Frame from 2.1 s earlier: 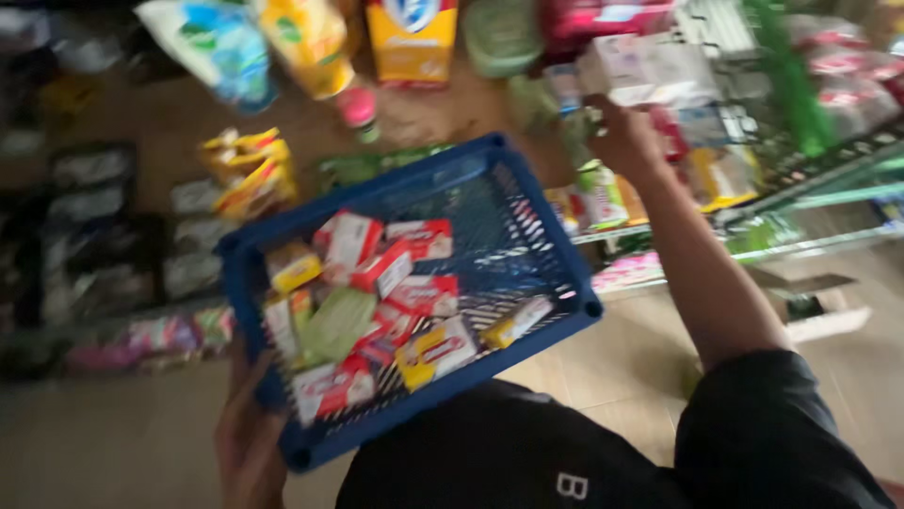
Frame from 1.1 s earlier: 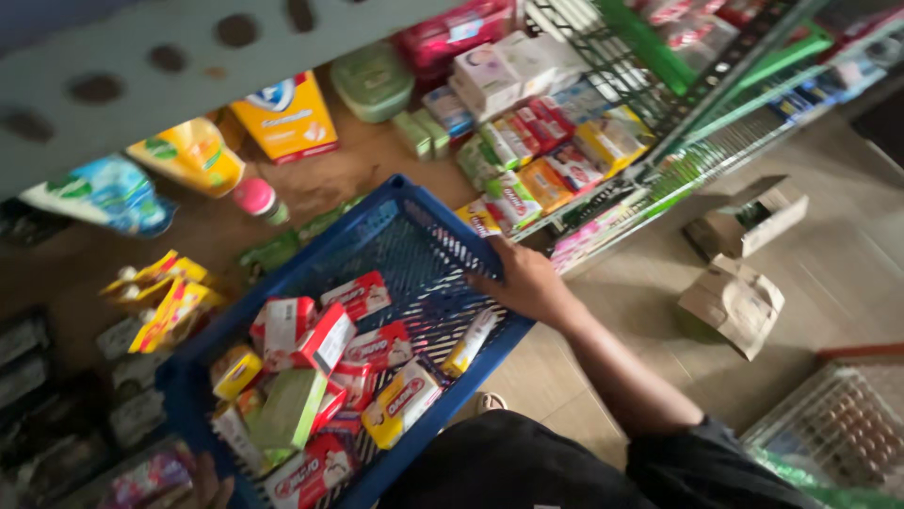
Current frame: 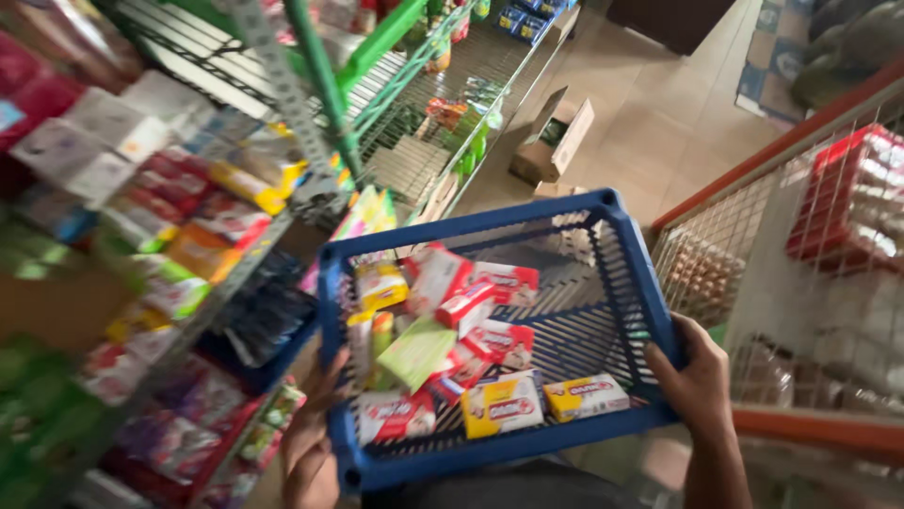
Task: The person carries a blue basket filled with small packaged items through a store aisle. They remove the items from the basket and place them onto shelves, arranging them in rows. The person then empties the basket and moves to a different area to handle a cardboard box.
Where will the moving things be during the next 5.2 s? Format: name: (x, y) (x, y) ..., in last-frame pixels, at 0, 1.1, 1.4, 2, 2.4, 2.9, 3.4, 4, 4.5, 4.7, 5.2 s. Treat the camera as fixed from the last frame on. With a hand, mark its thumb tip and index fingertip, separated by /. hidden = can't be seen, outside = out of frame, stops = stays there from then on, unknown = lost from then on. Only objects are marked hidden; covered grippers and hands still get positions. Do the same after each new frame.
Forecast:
blue plastic basket: (497, 339) (498, 131) (462, 119) (466, 138) (457, 127) stops
bunch of red and white soap boxes: (466, 294) (466, 294) (466, 294) hidden hidden hidden (482, 247) (424, 242) (379, 283) (382, 266) (378, 239)
left hand: (317, 436)/(331, 369) (412, 220)/(413, 222) (378, 209)/(377, 211) (438, 203)/(421, 196) (415, 180)/(391, 178) (413, 155)/(386, 164) (481, 203)/(456, 213) (445, 229)/(407, 216) (338, 338)/(330, 323) (324, 310)/(325, 291) (317, 251)/(274, 249)
right hand: (649, 345)/(665, 314) (553, 176)/(560, 165) (488, 143)/(489, 129) (421, 178)/(420, 180) (456, 161)/(455, 164) (434, 157)/(432, 159) (508, 208)/(491, 202) (449, 202)/(428, 202) (389, 233)/(368, 257) (380, 226)/(361, 246) (359, 208)/(334, 223)

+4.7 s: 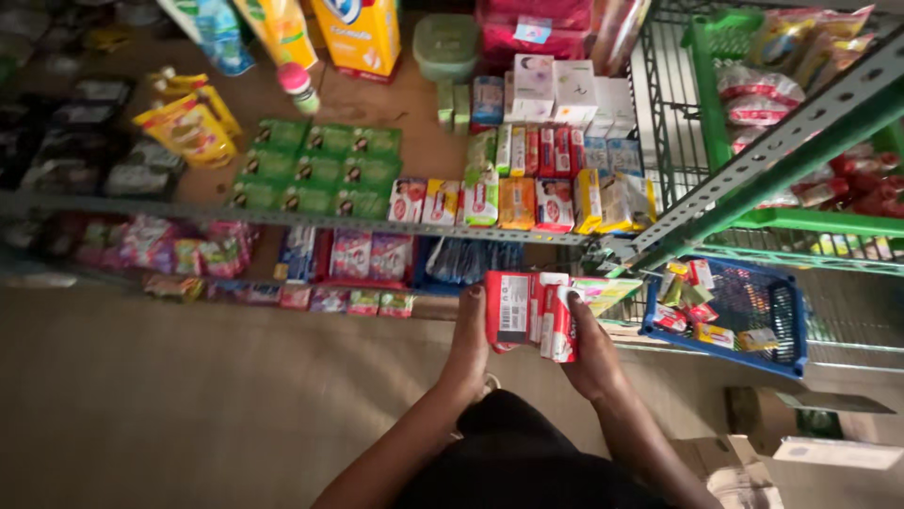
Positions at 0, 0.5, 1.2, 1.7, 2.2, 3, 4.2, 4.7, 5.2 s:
bunch of red and white soap boxes: (531, 312) (531, 251) (537, 274) (532, 191) (490, 148) (471, 154) stops
green soap bar: (480, 153) (480, 153) (508, 186) (489, 185) hidden hidden (462, 168) (456, 168) (466, 175)
green and white Nuvo soap bar: (480, 198) (480, 198) (480, 198) (480, 198) (480, 198) (480, 198) (480, 198) (476, 206) (495, 208)
left hand: (481, 294)/(495, 285) (529, 263)/(511, 229) (525, 226)/(539, 150) (499, 219)/(513, 177) (508, 233)/(519, 174) (483, 215)/(490, 131) (479, 205)/(470, 150) (470, 211)/(462, 154) (472, 179)/(474, 158)
right hand: (578, 299)/(549, 292) (583, 273)/(555, 259) (624, 326)/(573, 291) (573, 228)/(599, 210) (496, 179)/(554, 141) (480, 166)/(522, 138) (498, 176)/(520, 145) (484, 263)/(508, 235) (515, 246)/(542, 220)

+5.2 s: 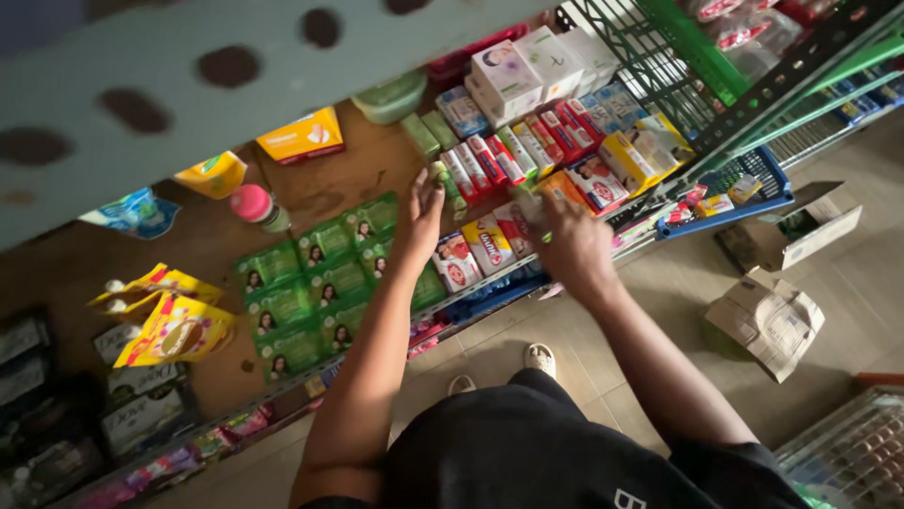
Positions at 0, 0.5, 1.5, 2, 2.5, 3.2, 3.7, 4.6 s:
green and white Nuvo soap bar: (530, 209) (425, 175) (424, 181) (425, 189) (416, 184) stops
red Lifebuoy soap box: (514, 229) (514, 229) (516, 223) (521, 217) (497, 220) (520, 229) (511, 260) hidden
white and red Lifebuoy soap box: (456, 262) (456, 262) (456, 262) (456, 262) (456, 262) (455, 261) (462, 247) (497, 212)
left hand: (441, 184)/(426, 162) (429, 194)/(406, 167) (456, 207)/(434, 155) (456, 233)/(424, 182) (450, 227)/(428, 183) (460, 279)/(431, 242) (463, 261)/(452, 241) (402, 201)/(362, 176)
right hand: (527, 224)/(538, 187) (433, 186)/(449, 179) (518, 238)/(513, 207) (529, 232)/(518, 192) (495, 234)/(479, 204) (513, 252)/(504, 200) (504, 269)/(510, 222) (491, 221)/(511, 170)

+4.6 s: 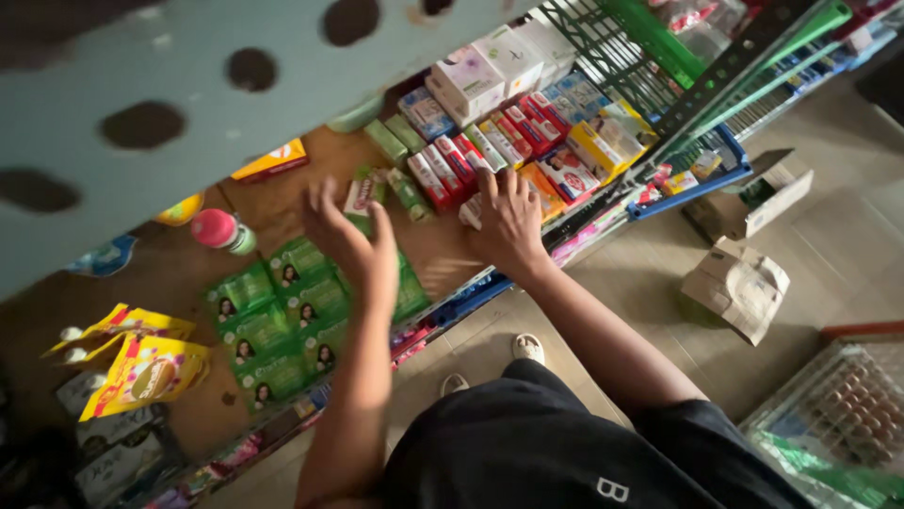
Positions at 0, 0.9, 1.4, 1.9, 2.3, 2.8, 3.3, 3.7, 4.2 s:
green soap bar: (408, 195) (443, 208) (421, 187) (420, 186) (423, 184) (420, 186) (419, 187) (419, 187) (409, 187)
green and white Nuvo soap bar: (364, 194) (421, 211) (404, 189) (402, 191) (404, 187) (405, 194) (405, 195) (404, 197) (396, 197)
red Lifebuoy soap box: hidden hidden (501, 195) (493, 200) (500, 202) (506, 202) (506, 197) (498, 200) (457, 220)
yellow Nuvo soap bar: hidden hidden (489, 211) (483, 218) (486, 215) (488, 218) (492, 210) (483, 219) (434, 236)
white and red Lifebuoy soap box: (473, 212) (482, 214) (469, 217) (466, 223) (468, 220) (468, 224) (472, 218) (467, 225) (416, 241)
left hand: (375, 208)/(330, 185) (452, 232)/(416, 202) (414, 225)/(394, 182) (434, 213)/(395, 183) (442, 214)/(407, 183) (436, 217)/(395, 184) (440, 223)/(394, 185) (438, 227)/(389, 187) (405, 246)/(346, 197)
right hand: (466, 218)/(481, 166) (478, 227)/(488, 174) (487, 243)/(505, 207) (477, 247)/(500, 196) (479, 240)/(503, 201) (480, 249)/(497, 197) (486, 241)/(493, 204) (476, 246)/(491, 205) (432, 264)/(444, 215)

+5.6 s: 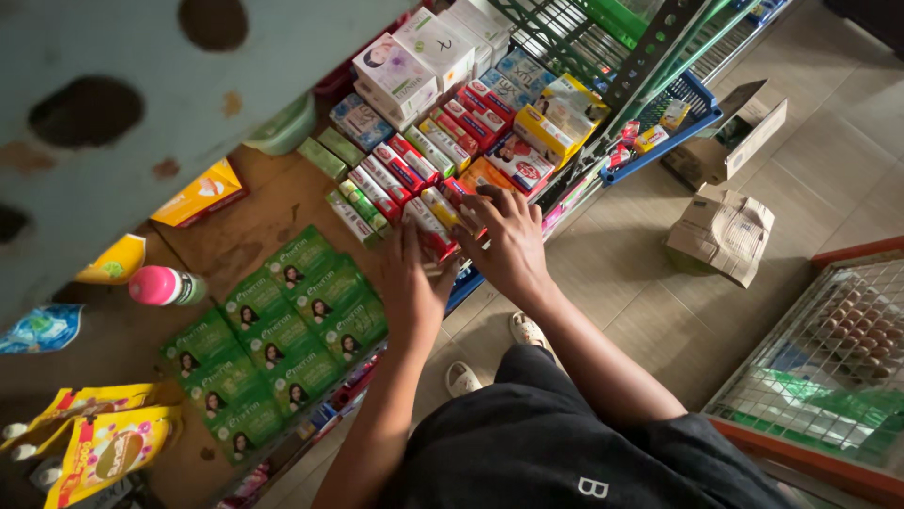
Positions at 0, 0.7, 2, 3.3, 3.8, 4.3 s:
blue plastic basket: (660, 124) (660, 124) (660, 124) (640, 103) (641, 105) (666, 92)
red Lifebuoy soap box: (460, 199) (404, 224) hidden hidden hidden hidden
yellow Nuvo soap bar: (444, 212) (385, 234) hidden hidden hidden hidden
white and red Lifebuoy soap box: (429, 229) (368, 245) hidden hidden hidden hidden
left hand: (458, 262)/(409, 219) (562, 326)/(572, 296) (634, 241)/(614, 226) (579, 171)/(533, 181) (584, 186)/(550, 207) (605, 190)/(578, 186)
right hand: (456, 231)/(463, 197) (587, 307)/(594, 284) (683, 231)/(684, 211) (651, 123)/(664, 105) (639, 126)/(659, 95) (607, 141)/(598, 126)

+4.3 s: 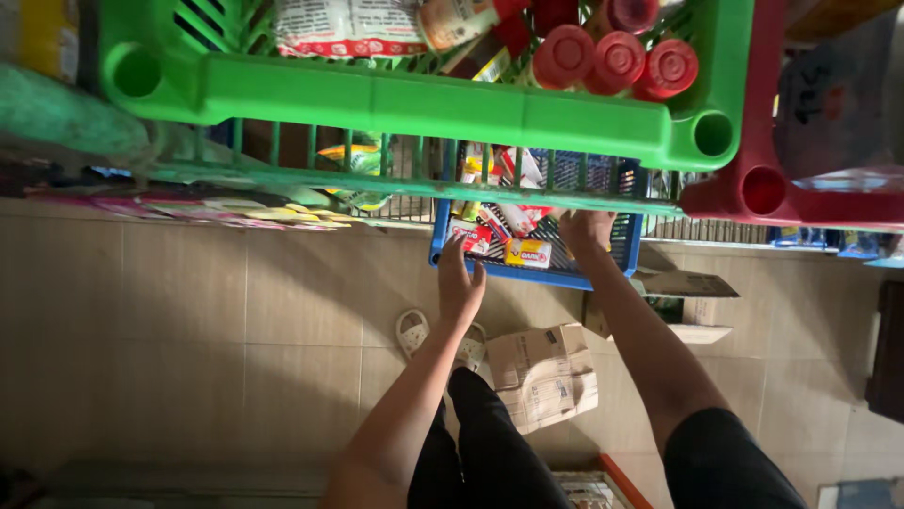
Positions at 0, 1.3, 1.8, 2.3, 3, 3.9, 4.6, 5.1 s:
pair of red and white soap boxes: hidden (475, 279) (453, 294) (474, 294) (472, 292) (461, 313) (311, 340) (151, 344)
yellow Nuvo soap stacked with red packs: (528, 253) (528, 253) (522, 254) (533, 258) (511, 238) (510, 213) (404, 320) (158, 229)
left hand: (479, 252)/(460, 224) (473, 253)/(488, 239) (464, 282)/(452, 262) (486, 284)/(466, 255) (484, 284)/(462, 254) (468, 311)/(436, 280) (306, 346)/(281, 293) (140, 351)/(127, 286)
right hand: (547, 212)/(557, 190) (471, 244)/(489, 226) (512, 278)/(510, 231) (517, 278)/(514, 241) (483, 227)/(509, 174) (492, 200)/(496, 197) (440, 233)/(425, 252) (289, 153)/(299, 117)

